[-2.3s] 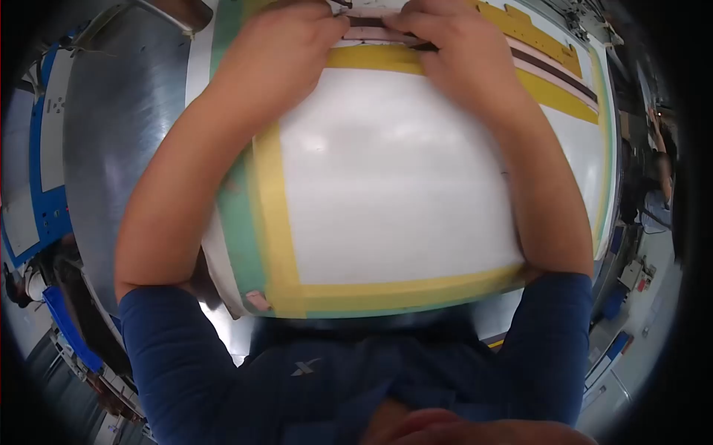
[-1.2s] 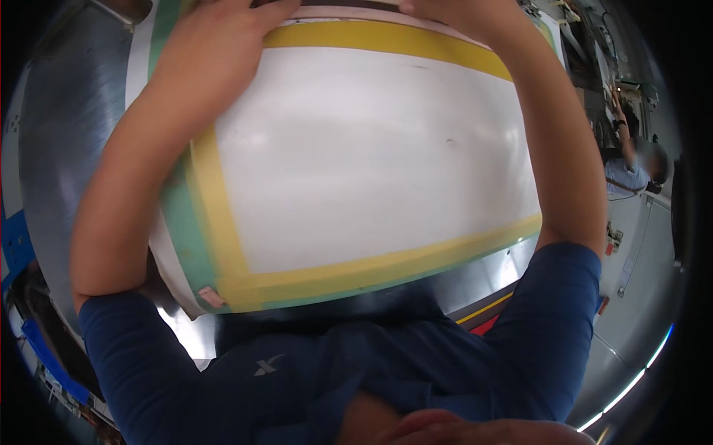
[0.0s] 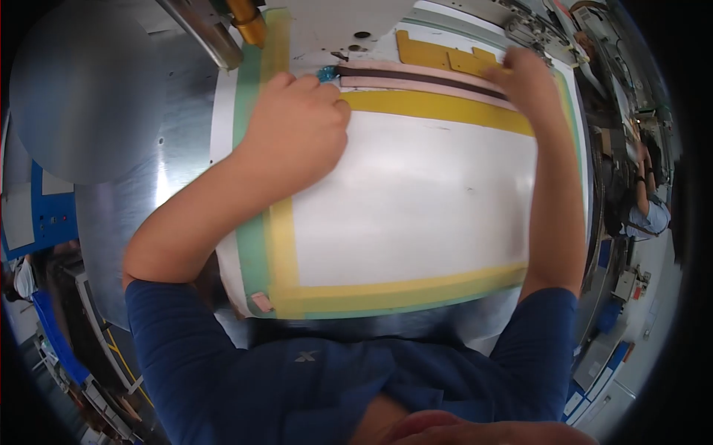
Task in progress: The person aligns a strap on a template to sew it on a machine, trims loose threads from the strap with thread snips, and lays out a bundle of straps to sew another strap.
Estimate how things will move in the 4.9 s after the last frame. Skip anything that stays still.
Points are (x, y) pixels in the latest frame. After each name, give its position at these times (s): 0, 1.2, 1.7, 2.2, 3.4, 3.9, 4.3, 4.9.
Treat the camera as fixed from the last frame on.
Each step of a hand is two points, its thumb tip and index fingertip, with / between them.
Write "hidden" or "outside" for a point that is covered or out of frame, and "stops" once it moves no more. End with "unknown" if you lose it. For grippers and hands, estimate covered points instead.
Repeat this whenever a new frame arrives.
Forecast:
dark brown strap with blue clasp: (451, 83) (476, 93) (478, 93) (473, 93) (472, 93) (498, 100) (504, 103) (476, 96)
white template with yellow and green tape: (423, 172) (423, 172) (423, 172) (423, 172) (398, 190) (429, 197) (442, 208) (449, 219)
black thread snips: hidden (394, 88) (395, 89) (395, 91) (399, 92) (456, 109) (448, 106) (486, 112)
left hand: (322, 125)/(340, 104) (346, 120)/(333, 76) (345, 120)/(334, 78) (345, 119)/(333, 75) (352, 118)/(341, 79) (354, 118)/(342, 81) (358, 118)/(345, 88) (390, 131)/(368, 88)
right hand: (487, 71)/(508, 70) (385, 88)/(378, 80) (386, 90)/(379, 82) (385, 92)/(377, 82) (386, 88)/(375, 80) (443, 97)/(439, 88) (446, 102)/(439, 88) (484, 114)/(476, 97)

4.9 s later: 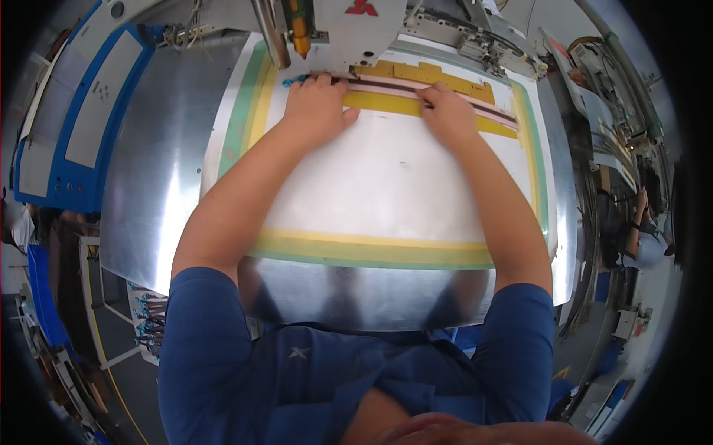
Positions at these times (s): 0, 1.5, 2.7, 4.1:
dark brown strap with blue clasp: (416, 90) (416, 85) (400, 84) (370, 81)
white template with yellow and green tape: (384, 156) (393, 161) (368, 156) (299, 157)
black thread snips: (428, 105) (441, 103) (483, 113) (421, 94)
left hand: (351, 112)/(340, 87) (412, 124)/(395, 90) (404, 119)/(387, 91) (370, 108)/(355, 82)
right hand: (425, 105)/(420, 96) (439, 105)/(432, 94) (479, 111)/(473, 102) (419, 95)/(412, 82)

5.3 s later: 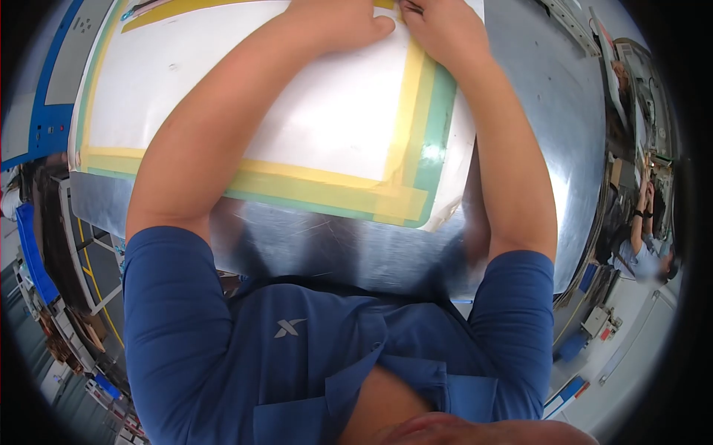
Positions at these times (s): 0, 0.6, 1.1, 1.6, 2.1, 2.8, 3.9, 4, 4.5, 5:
dark brown strap with blue clasp: (150, 3) outside outside outside outside outside (505, 37) (505, 37) outside hidden
white template with yellow and green tape: (245, 69) (224, 79) (275, 70) (288, 68) (284, 69) (315, 73) (456, 105) (459, 108) (445, 101) (443, 105)
black thread snips: (412, 8) (405, 11) (450, 25) (447, 10) outside (473, 25) (417, 20) (436, 26) (433, 22) hidden
left hand: (383, 20)/outside (375, 27)/outside (198, 7)/outside (193, 9)/outside (190, 9)/outside (220, 3)/outside (382, 41)/outside (386, 39)/outside (358, 12)/outside (374, 19)/outside
right hand: (408, 5)/outside (400, 10)/outside (446, 26)/(436, 5) (444, 15)/outside (447, 4)/outside (473, 29)/(475, 21) (438, 26)/(428, 19) (449, 27)/(436, 14) (438, 28)/(435, 20) (440, 26)/(438, 20)

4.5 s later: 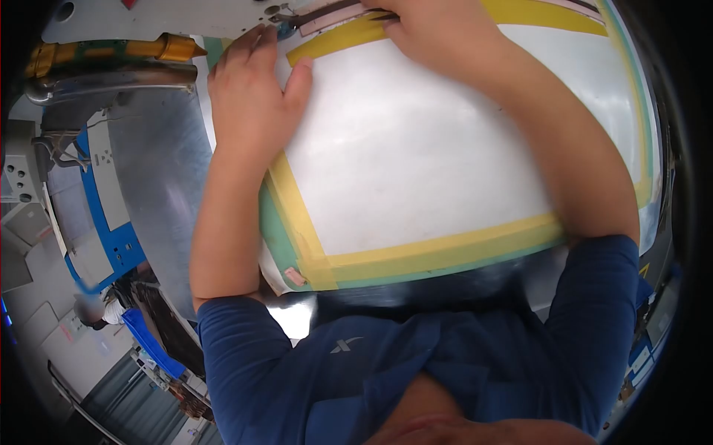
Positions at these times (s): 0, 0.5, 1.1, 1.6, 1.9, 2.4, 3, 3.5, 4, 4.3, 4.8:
dark brown strap with blue clasp: (345, 4) hidden hidden hidden hidden (548, 6) outside outside outside outside outside
white template with yellow and green tape: (457, 106) (456, 112) (443, 115) (439, 120) (440, 120) (429, 118) (440, 105) (446, 111) (441, 105) (439, 109) (461, 96)
black thread snips: (387, 17) hidden hidden hidden hidden hidden (389, 11) outside outside outside outside
left hand: (305, 63)/(271, 28) (324, 63)/(293, 23) (325, 64)/(294, 29) (320, 68)/(282, 35) (326, 66)/(283, 33) (318, 64)/(277, 32) (334, 43)/(290, 15) (332, 54)/(302, 20) (361, 44)/(332, 8) (387, 37)/(347, 1) (413, 37)/outside
right hand: (397, 22)/(388, 12) (397, 18)/(390, 10) (396, 20)/(389, 11) (395, 25)/(388, 15) (400, 24)/(391, 12) (395, 22)/(384, 9) (390, 13)/outside outside outside outside outside

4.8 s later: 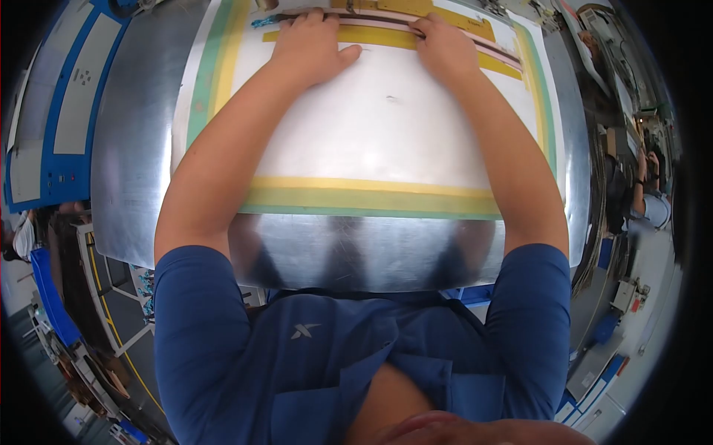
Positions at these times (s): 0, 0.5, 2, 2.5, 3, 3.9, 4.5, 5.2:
dark brown strap with blue clasp: (396, 21) (382, 20) hidden hidden (170, 56) (155, 62) (200, 37) (252, 21)
white template with yellow and green tape: (373, 98) (361, 99) (327, 99) (306, 99) (287, 103) (262, 107) (247, 109) (246, 113)
black thread snips: (418, 33) (419, 34) (412, 36) (388, 30) (378, 30) (379, 29) (373, 31) (368, 44)
left hand: (351, 49)/(334, 19) (359, 50)/(340, 20) (340, 53)/(322, 21) (340, 53)/(321, 24) (337, 53)/(317, 21) (335, 52)/(314, 23) (339, 53)/(320, 22) (287, 55)/(277, 24)
right hand: (423, 38)/(414, 26) (425, 37)/(420, 31) (415, 39)/(410, 34) (390, 33)/(387, 30) (379, 30)/(375, 28) (379, 30)/(377, 26) (375, 32)/(367, 26) (381, 48)/(368, 37)

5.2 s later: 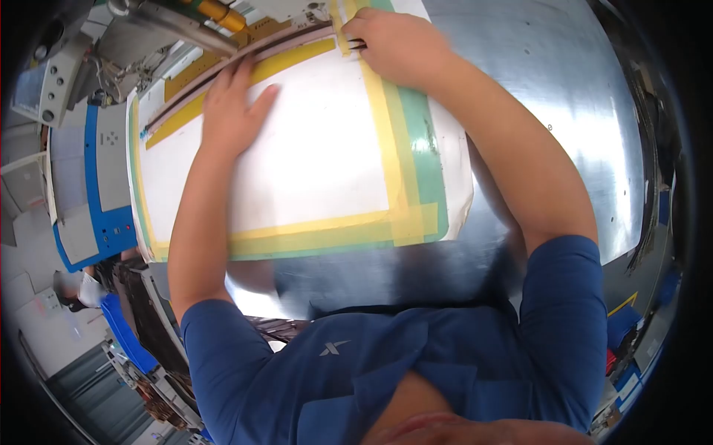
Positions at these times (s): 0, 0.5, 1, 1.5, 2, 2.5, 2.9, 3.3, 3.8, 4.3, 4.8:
dark brown strap with blue clasp: (221, 67) (222, 74) (210, 93) (229, 165) (238, 179) (352, 128) (392, 197) (382, 198) (379, 200) (387, 200) (437, 188)
black thread snips: (358, 44) (350, 43) (358, 41) (322, 46) (320, 48) (412, 207) (426, 199) (426, 199) (422, 200) (396, 213) (380, 243)
left hand: (274, 87)/(250, 57) (156, 114)/(152, 114) (119, 169)/(124, 183) (162, 255)/(171, 266) (165, 261)/(175, 270) (303, 232)/(312, 195) (371, 265)/(374, 209) (362, 253)/(370, 210) (359, 253)/(366, 209) (359, 253)/(361, 227) (366, 260)/(369, 244)
right hand: (374, 45)/(356, 36) (366, 46)/(352, 34) (367, 49)/(351, 34) (331, 50)/(323, 38) (319, 52)/(313, 43) (372, 208)/(379, 213) (394, 199)/(394, 201) (389, 203)/(379, 195) (386, 207)/(371, 188) (379, 225)/(376, 198) (394, 241)/(374, 227)

